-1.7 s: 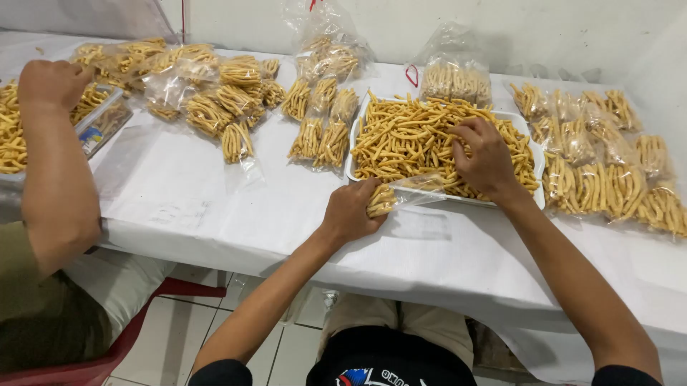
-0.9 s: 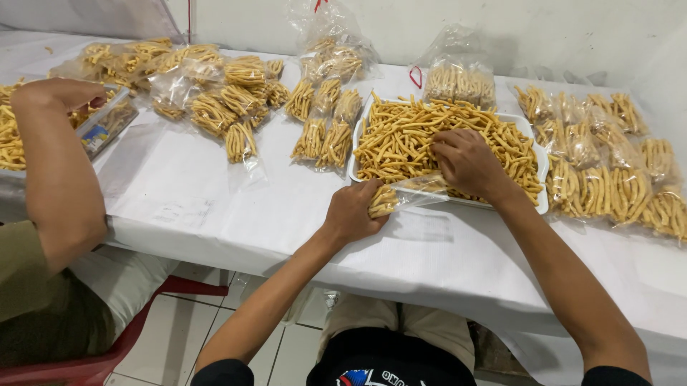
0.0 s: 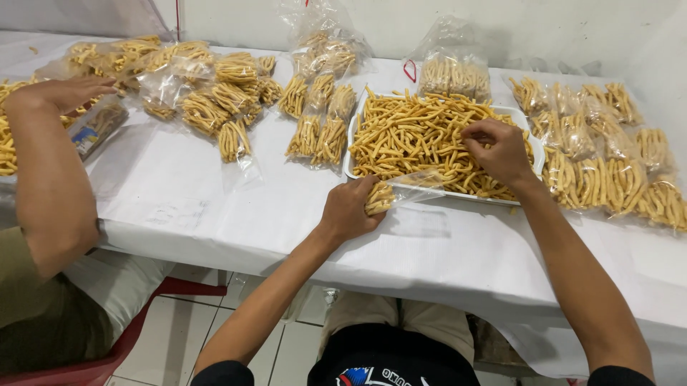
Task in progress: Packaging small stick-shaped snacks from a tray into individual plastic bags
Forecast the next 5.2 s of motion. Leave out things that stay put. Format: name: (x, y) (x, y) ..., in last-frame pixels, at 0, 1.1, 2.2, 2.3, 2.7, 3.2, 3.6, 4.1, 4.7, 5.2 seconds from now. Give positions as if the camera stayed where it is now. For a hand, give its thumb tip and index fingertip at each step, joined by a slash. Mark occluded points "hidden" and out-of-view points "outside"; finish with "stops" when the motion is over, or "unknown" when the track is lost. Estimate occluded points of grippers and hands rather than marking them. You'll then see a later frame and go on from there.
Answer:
clear plastic bag partly filled with snack sticks: (394, 193) (394, 193) (393, 192) (393, 192) (393, 193) (393, 191) (391, 182) (389, 179) (388, 188) (388, 192)
yellow snack stick: hidden hidden hidden hidden hidden hidden (462, 129) (434, 165) (399, 177) hidden
left hand: (382, 210)/(376, 184) (382, 209)/(377, 183) (382, 208)/(376, 183) (382, 209)/(376, 183) (382, 208)/(376, 183) (384, 208)/(376, 183) (395, 202)/(373, 176) (391, 197)/(370, 175) (396, 204)/(378, 179) (397, 208)/(379, 183)
right hand: (467, 141)/(460, 132) (466, 133)/(460, 126) (467, 137)/(456, 132) (466, 136)/(457, 135) (460, 137)/(458, 135) (471, 128)/(464, 124) (469, 133)/(469, 124) (450, 156)/(445, 152) (412, 184)/(411, 180) (396, 191)/(395, 190)

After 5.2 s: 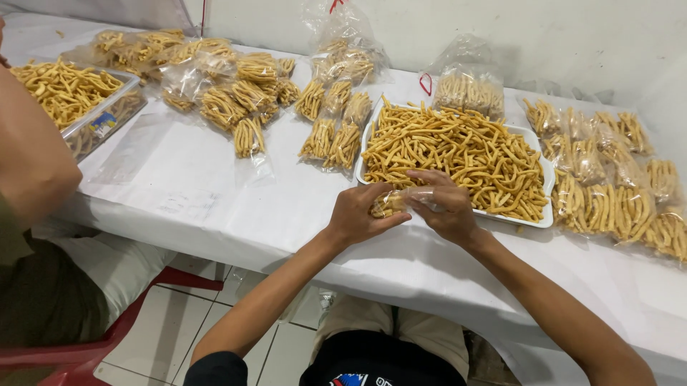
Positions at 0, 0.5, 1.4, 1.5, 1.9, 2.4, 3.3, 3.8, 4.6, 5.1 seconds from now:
clear plastic bag partly filled with snack sticks: (399, 200) (399, 199) (400, 196) (399, 193) stops
yellow snack stick: hidden hidden hidden hidden hidden hidden hidden (494, 131) (447, 167) (423, 177)
left hand: (408, 218)/(392, 192) (412, 221)/(390, 184) (393, 211)/(387, 185) (392, 209)/(381, 186) (397, 206)/(382, 183) (397, 207)/(383, 184) (395, 209)/(383, 186) (396, 211)/(384, 183) (396, 206)/(385, 176) (399, 209)/(389, 177)
right hand: (407, 200)/(407, 199) (432, 211)/(407, 192) (414, 201)/(405, 200) (428, 194)/(420, 200) (487, 149)/(500, 129) (485, 149)/(485, 141) (485, 161)/(469, 157) (483, 129)/(487, 127) (461, 169)/(465, 160) (442, 178)/(444, 173)

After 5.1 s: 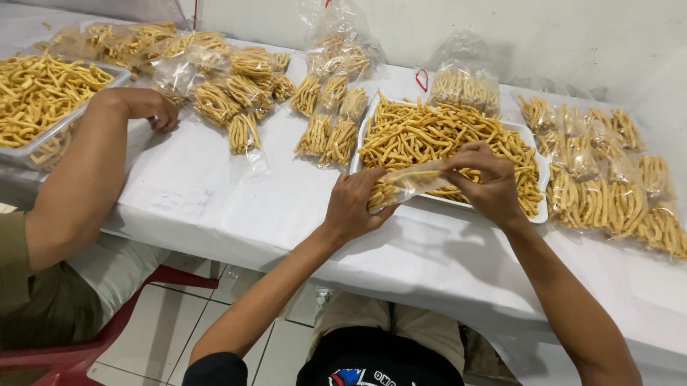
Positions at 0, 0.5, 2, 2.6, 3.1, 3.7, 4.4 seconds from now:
right hand: (440, 174)/(442, 168) (436, 180)/(439, 172) (433, 197)/(410, 187) (411, 197)/(408, 189) (406, 200)/(398, 193) (426, 183)/(423, 197) (484, 172)/(500, 160)

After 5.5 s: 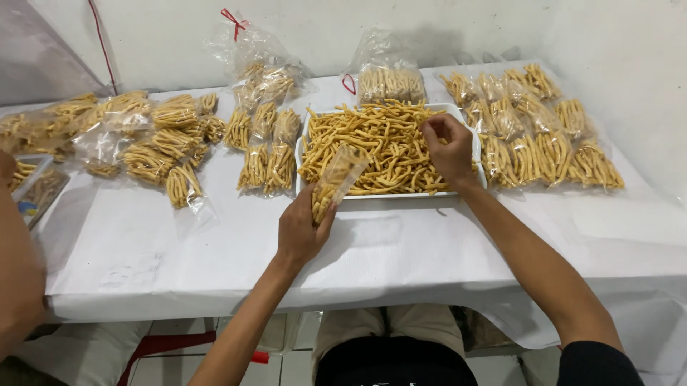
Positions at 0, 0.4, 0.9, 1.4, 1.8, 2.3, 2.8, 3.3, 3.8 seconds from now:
clear plastic bag partly filled with snack sticks: (336, 181) (340, 181) (339, 180) (339, 182) (344, 188) (339, 186) (338, 184) (343, 190) (343, 193)
right hand: (426, 125)/(423, 125) (428, 130)/(428, 123) (436, 134)/(432, 126) (425, 139)/(425, 135) (423, 133)/(420, 125) (409, 166)/(412, 153) (411, 154)/(414, 152) (413, 149)/(414, 148) (414, 141)/(410, 143)

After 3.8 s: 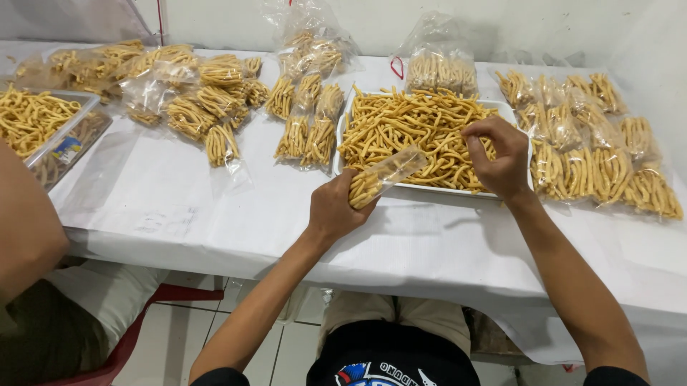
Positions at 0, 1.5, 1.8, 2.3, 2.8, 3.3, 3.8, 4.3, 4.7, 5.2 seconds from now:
clear plastic bag partly filled with snack sticks: (383, 177) (385, 190) (385, 191) (385, 194) (387, 195) (384, 187) (385, 199) (381, 194) stops
left hand: (376, 196)/(359, 179) (381, 206)/(376, 174) (380, 207)/(379, 175) (381, 208)/(378, 179) (385, 212)/(381, 177) (379, 204)/(366, 176) (381, 212)/(379, 186) (383, 208)/(374, 177) (376, 198)/(363, 179) (373, 196)/(363, 178)
right hand: (468, 134)/(463, 136) (404, 184)/(400, 186) (401, 188)/(399, 186) (403, 187)/(390, 190) (393, 191)/(395, 192) (405, 182)/(409, 184) (392, 197)/(392, 197) (408, 190)/(387, 195) (394, 218)/(378, 192) (390, 216)/(381, 207)

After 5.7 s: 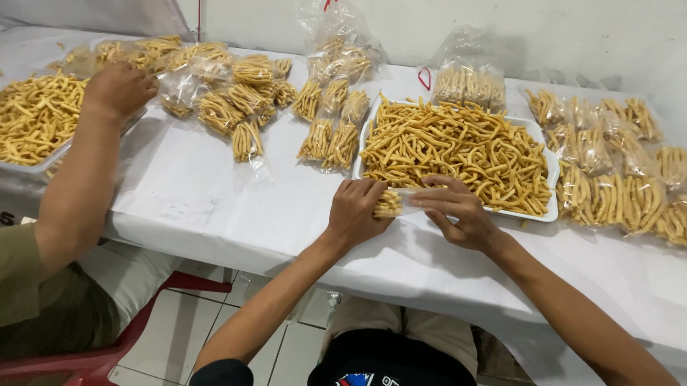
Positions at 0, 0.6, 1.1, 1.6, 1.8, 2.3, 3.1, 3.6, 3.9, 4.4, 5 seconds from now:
left hand: (392, 209)/(385, 191) (400, 214)/(388, 179) (400, 219)/(391, 193) (397, 217)/(394, 191) (401, 221)/(394, 196) (399, 216)/(395, 192) stops
right hand: (425, 211)/(413, 206) (419, 217)/(407, 212) (419, 220)/(409, 211) (404, 224)/(397, 209) (403, 225)/(398, 209) (402, 225)/(395, 210) (403, 227)/(395, 217) (399, 234)/(395, 220) (400, 233)/(395, 217) (406, 229)/(402, 212) (408, 222)/(401, 211)

